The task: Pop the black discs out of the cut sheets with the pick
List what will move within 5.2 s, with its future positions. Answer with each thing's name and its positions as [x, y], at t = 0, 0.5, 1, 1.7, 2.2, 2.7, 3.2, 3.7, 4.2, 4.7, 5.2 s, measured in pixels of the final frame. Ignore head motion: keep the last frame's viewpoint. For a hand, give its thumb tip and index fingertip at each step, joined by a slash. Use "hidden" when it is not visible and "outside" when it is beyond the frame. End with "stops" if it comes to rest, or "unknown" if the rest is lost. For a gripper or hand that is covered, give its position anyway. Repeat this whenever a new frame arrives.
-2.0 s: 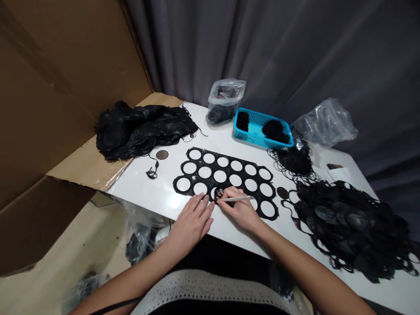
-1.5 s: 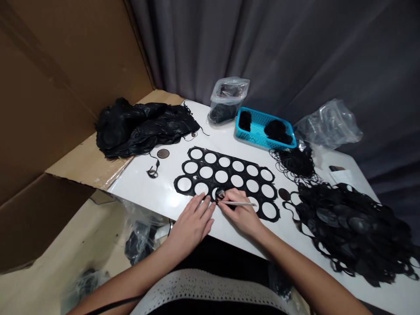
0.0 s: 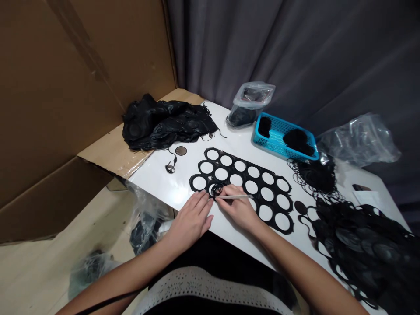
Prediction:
white pick: [234, 197] [261, 161] [220, 185] [211, 197] [283, 204] [337, 216] [340, 198] [337, 176] [301, 103] [271, 105] [297, 99]
bunch of black rubber rings: [217, 190] [243, 164] [201, 185] [199, 183] [248, 212] [278, 217] [284, 196] [280, 186] [278, 117] [260, 121] [263, 119]
left hand: [212, 215]/[215, 200] [211, 214]/[215, 202] [198, 209]/[199, 195] [198, 208]/[198, 194] [224, 220]/[232, 193] [286, 218]/[287, 201] [299, 186]/[287, 176] [273, 177]/[273, 172] [243, 163]/[249, 166] [243, 166]/[248, 168] [244, 167]/[248, 169]
right hand: [218, 198]/[222, 204] [245, 161]/[248, 166] [203, 189]/[209, 194] [208, 186]/[205, 187] [260, 211]/[268, 216] [299, 219]/[307, 226] [319, 196]/[313, 198] [311, 177]/[311, 182] [283, 111]/[283, 111] [262, 114]/[262, 115] [276, 108]/[281, 109]

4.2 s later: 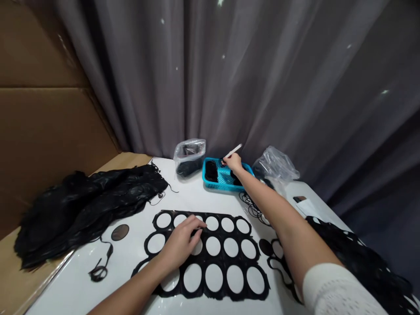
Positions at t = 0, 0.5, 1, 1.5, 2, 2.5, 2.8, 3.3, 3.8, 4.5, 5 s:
white pick: [232, 151] [214, 156] [228, 151] [271, 212] [263, 222] [263, 228] [260, 233] [256, 213] [247, 222] [267, 196] [231, 218]
bunch of black rubber rings: [223, 163] [212, 168] [213, 166] [213, 166] [213, 166] [213, 166] [213, 166] hidden hidden hidden hidden
thin black rubber trimming: hidden hidden hidden hidden hidden hidden [246, 221] [241, 219] [233, 226] [250, 199] hidden
left hand: [200, 229]/[207, 229] [200, 232]/[208, 231] [203, 232]/[209, 231] [223, 252]/[230, 239] [246, 262]/[246, 239] [246, 263]/[247, 239] [246, 262]/[246, 239] [233, 258]/[230, 233] [233, 262]/[230, 235] [231, 264]/[227, 236] [218, 261]/[215, 235]
right hand: [224, 159]/[223, 160] [209, 164]/[210, 164] [216, 160]/[220, 160] [252, 215]/[257, 217] [250, 226]/[253, 230] [249, 228]/[254, 234] [256, 222]/[251, 221] [242, 219]/[247, 223] [233, 227]/[236, 230] [251, 197]/[255, 202] [217, 227]/[218, 229]

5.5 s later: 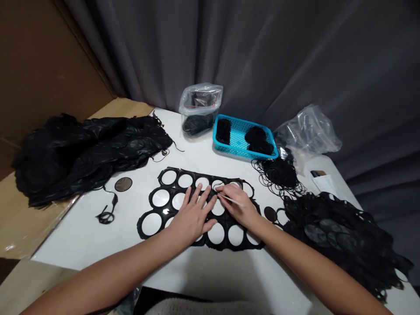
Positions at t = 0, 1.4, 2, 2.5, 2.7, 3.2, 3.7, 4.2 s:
white pick: [230, 200] [212, 204] [296, 161] [232, 170] [203, 178] [200, 179] [219, 157] [182, 175]
thin black rubber trimming: [217, 186] [200, 185] [280, 166] hidden hidden hidden hidden hidden
thin black rubber trimming: hidden hidden hidden hidden hidden [181, 188] [205, 160] [166, 185]
left hand: [216, 220]/[217, 197] [200, 217]/[199, 195] [195, 212]/[194, 192] [181, 211]/[180, 193] [182, 210]/[181, 193] [181, 211]/[181, 194] [181, 212]/[180, 194] [171, 208]/[169, 194]
right hand: [220, 195]/[218, 198] [203, 192]/[200, 193] [280, 159]/[288, 166] [213, 173]/[216, 176] [188, 185]/[190, 186] [186, 186]/[187, 189] [206, 157]/[205, 161] [167, 183]/[169, 186]

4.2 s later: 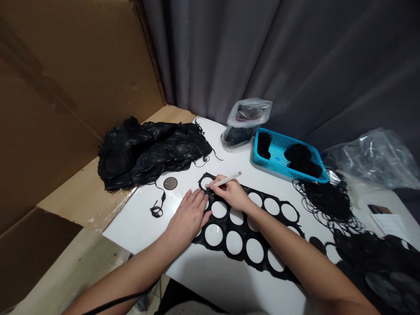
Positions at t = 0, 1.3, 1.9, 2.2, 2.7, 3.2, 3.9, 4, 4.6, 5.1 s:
white pick: [225, 180] [283, 171] [250, 184] [225, 178] [223, 179] [241, 149] [221, 202] [220, 202] [216, 208] [247, 189]
thin black rubber trimming: [209, 186] [245, 174] hidden hidden hidden hidden hidden hidden hidden hidden
small tangle of black rubber threads: hidden hidden hidden hidden hidden [206, 183] [206, 183] [206, 183] [206, 183] [223, 190]
left hand: [211, 210]/[209, 196] [205, 200]/[207, 195] [205, 201]/[207, 195] [204, 203]/[206, 195] [203, 204]/[207, 194] [204, 203]/[207, 194] [201, 233]/[202, 215] [201, 232]/[201, 215] [200, 232]/[201, 214] [201, 231]/[205, 216]
right hand: [211, 186]/[211, 189] [259, 168]/[259, 174] [236, 187]/[235, 191] [213, 186]/[212, 187] [212, 187]/[211, 189] [233, 149]/[229, 151] [206, 209]/[208, 212] [205, 209]/[208, 213] [203, 213]/[205, 219] [232, 189]/[233, 194]

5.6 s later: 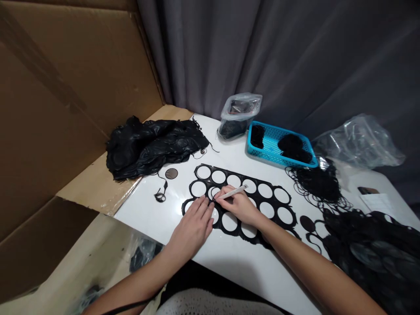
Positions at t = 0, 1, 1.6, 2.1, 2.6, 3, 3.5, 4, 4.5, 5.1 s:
white pick: [231, 192] [232, 196] [272, 171] [252, 200] [244, 211] [329, 180] [359, 191] [357, 180] [272, 198] [255, 220]
small tangle of black rubber threads: [215, 193] [214, 193] [249, 170] [231, 197] [230, 195] [291, 177] [319, 187] [326, 183] hidden hidden
left hand: [212, 219]/[215, 204] [211, 218]/[214, 204] [211, 215]/[215, 204] [224, 220]/[230, 207] [222, 220]/[230, 208] [230, 205]/[229, 203] [258, 176]/[255, 178] [253, 184]/[253, 181] [241, 204]/[246, 195] [237, 220]/[245, 208]
right hand: [218, 199]/[220, 203] [219, 199]/[221, 204] [252, 169]/[252, 176] [237, 202]/[236, 207] [240, 197]/[236, 198] [304, 174]/[308, 184] [329, 184]/[327, 189] [331, 177]/[329, 179] [256, 202]/[254, 204] [251, 204]/[248, 207]

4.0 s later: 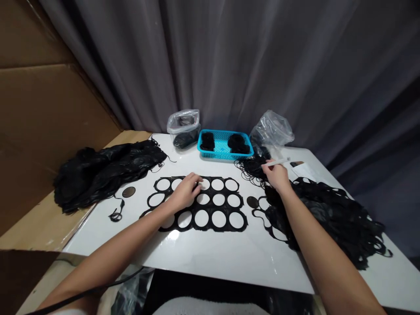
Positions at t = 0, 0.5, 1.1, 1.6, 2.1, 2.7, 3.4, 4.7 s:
white pick: [276, 162] [218, 194] [208, 217] [234, 192] [231, 197] [261, 173] [244, 198] [285, 163]
thin black rubber trimming: hidden hidden hidden [216, 198] [216, 199] [248, 176] hidden hidden
thin black rubber trimming: hidden hidden hidden hidden hidden hidden [232, 198] [268, 165]
left hand: [203, 186]/[204, 184] [197, 207]/[201, 198] [195, 223]/[201, 210] [204, 220]/[209, 206] [209, 226]/[216, 209] [208, 223]/[215, 208] [226, 225]/[233, 214] [229, 245]/[240, 226]
right hand: [260, 165]/[261, 166] [206, 201]/[206, 203] [203, 204]/[202, 208] [221, 195]/[222, 200] [219, 201]/[220, 205] [249, 173]/[250, 178] [235, 199]/[239, 204] [267, 164]/[268, 166]

